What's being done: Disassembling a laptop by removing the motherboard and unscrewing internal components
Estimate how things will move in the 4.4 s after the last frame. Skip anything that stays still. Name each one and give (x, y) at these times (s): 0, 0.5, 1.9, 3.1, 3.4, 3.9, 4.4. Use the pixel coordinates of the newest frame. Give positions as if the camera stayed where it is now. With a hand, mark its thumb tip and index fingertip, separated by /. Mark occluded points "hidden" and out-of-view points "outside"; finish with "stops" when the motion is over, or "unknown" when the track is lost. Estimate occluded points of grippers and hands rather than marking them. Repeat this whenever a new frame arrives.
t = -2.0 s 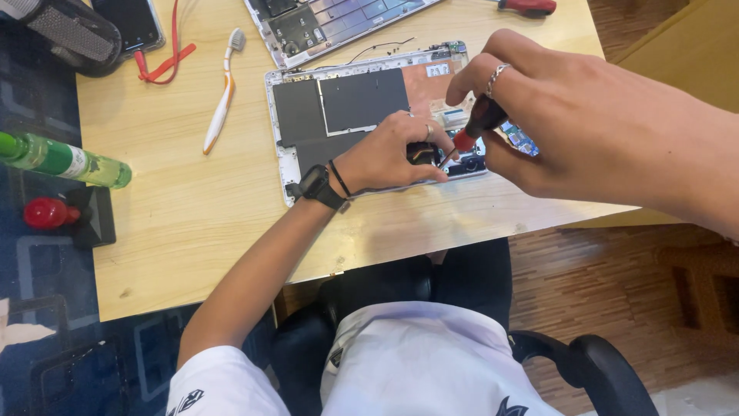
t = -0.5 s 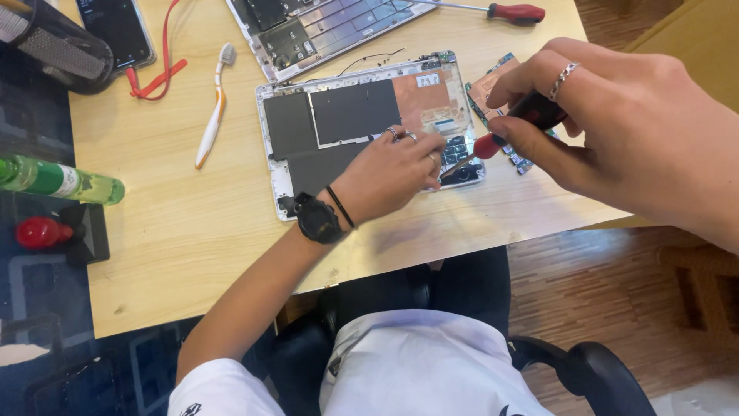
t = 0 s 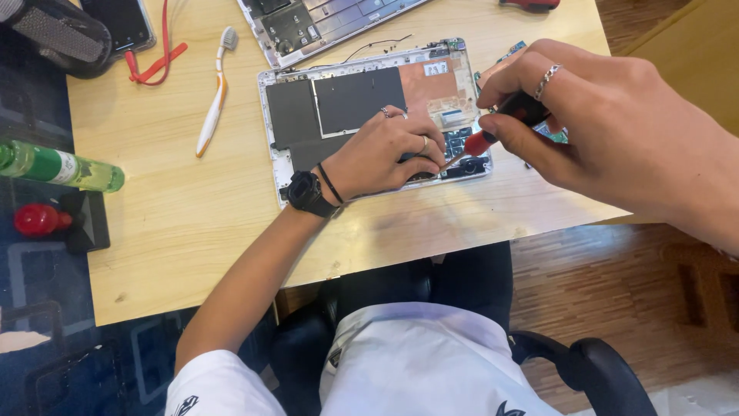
red and black screwdriver: (490, 135) (488, 134) (470, 138) (541, 82) (480, 115) (488, 101) (377, 77)
left hand: (441, 166)/(440, 173) (443, 165)/(440, 172) (455, 181)/(448, 170) (338, 157)/(334, 160) (252, 197)/(240, 213) (262, 193)/(248, 205) (294, 152)/(304, 143)
right hand: (492, 125)/(498, 100) (493, 125)/(498, 98) (465, 141)/(499, 99) (567, 57)/(602, 16) (490, 104)/(519, 69) (534, 85)/(562, 39) (409, 24)/(421, 20)

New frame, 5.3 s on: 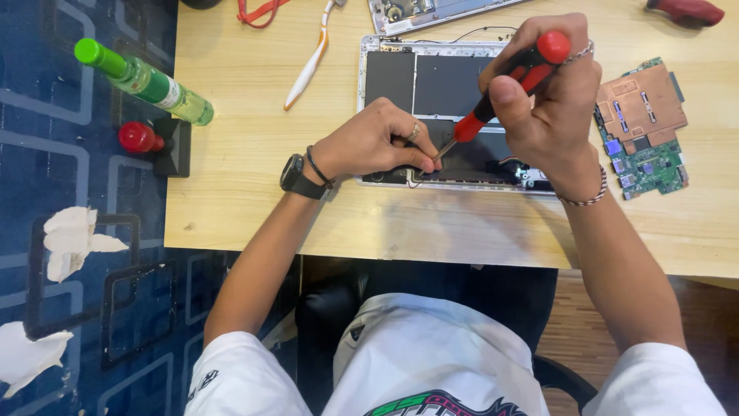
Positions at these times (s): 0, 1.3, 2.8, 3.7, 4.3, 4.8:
red and black screwdriver: (485, 111) hidden hidden (427, 152) (433, 146) (433, 150)
left hand: (439, 169)/(439, 167) (420, 184)/(404, 170) (433, 191)/(438, 187) (434, 195)/(422, 178) (434, 191)/(414, 171) (429, 189)/(431, 182)
right hand: (496, 78)/(517, 50) (424, 158)/(404, 136) (398, 179)/(397, 122) (402, 161)/(430, 128) (418, 157)/(435, 121) (408, 160)/(439, 130)

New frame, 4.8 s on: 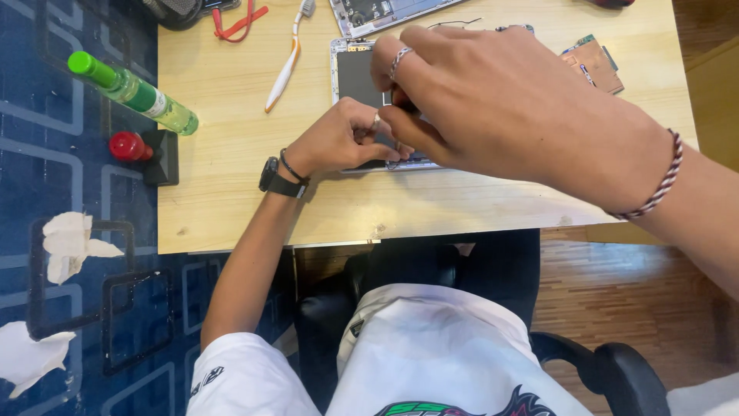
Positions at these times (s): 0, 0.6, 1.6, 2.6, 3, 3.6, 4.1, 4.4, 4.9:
red and black screwdriver: (401, 102) (404, 93) (407, 94) (403, 98) (398, 109) (405, 99) (402, 102) (402, 102) (408, 87)
left hand: (406, 159)/(407, 153) (404, 155)/(399, 153) (407, 156)/(396, 150) (408, 162)/(394, 151) (400, 157)/(387, 154) (409, 168)/(389, 144) (409, 169)/(367, 149) (406, 159)/(370, 152) (409, 153)/(397, 146)
right hand: (380, 112)/(404, 85) (392, 110)/(397, 71) (403, 112)/(401, 78) (379, 99)/(397, 75) (387, 125)/(385, 95) (400, 111)/(397, 69) (390, 106)/(403, 77) (371, 120)/(397, 68) (395, 91)/(401, 48)

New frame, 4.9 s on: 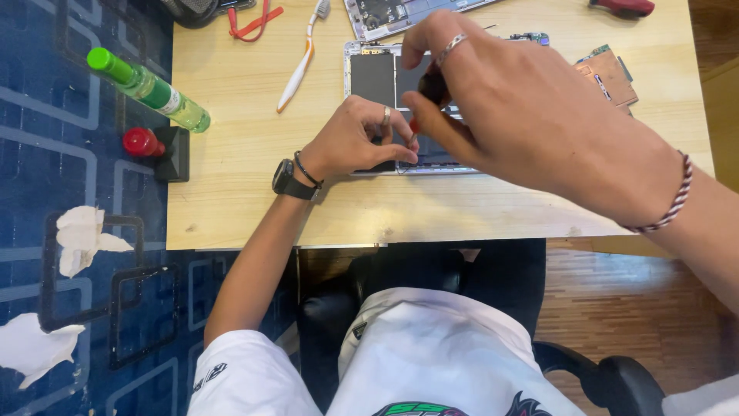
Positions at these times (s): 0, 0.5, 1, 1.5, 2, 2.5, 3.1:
red and black screwdriver: (427, 95) (470, 72) (482, 62) (471, 65) (460, 60) (396, 14) (390, 23)
tiny black screw: hidden (409, 138) (349, 137) (323, 137) (331, 133) (334, 139) (334, 139)
left hand: (422, 159)/(410, 151) (411, 144)/(406, 142) (346, 138)/(334, 140) (311, 141)/(314, 146) (322, 132)/(317, 134) (364, 91)/(356, 89) (357, 95)/(353, 97)
right hand: (414, 98)/(423, 56) (485, 39)/(525, 26) (499, 22)/(542, 38) (488, 34)/(523, 42) (468, 33)/(504, 16) outside outside

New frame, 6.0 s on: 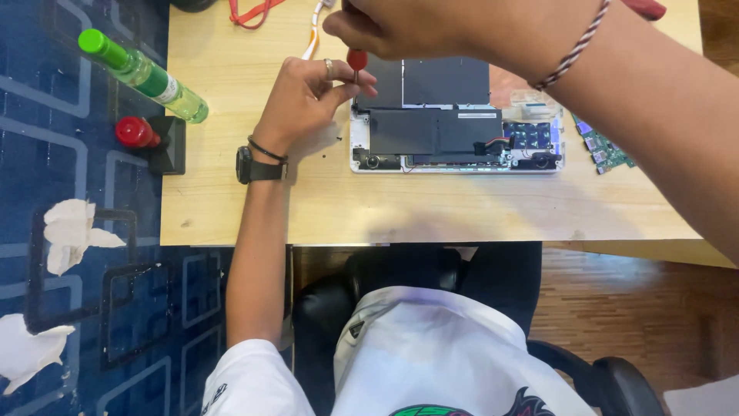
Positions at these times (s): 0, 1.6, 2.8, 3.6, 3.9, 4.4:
red and black screwdriver: (357, 57) (348, 38) (340, 29) (346, 17) (352, 23) (344, 23)
left hand: (360, 88)/(365, 90) (371, 85)/(343, 88) (361, 81)/(363, 78) stops
right hand: (347, 26)/(386, 38) (293, 34)/outside (343, 7)/outside (361, 39)/outside (324, 14)/outside (332, 34)/outside

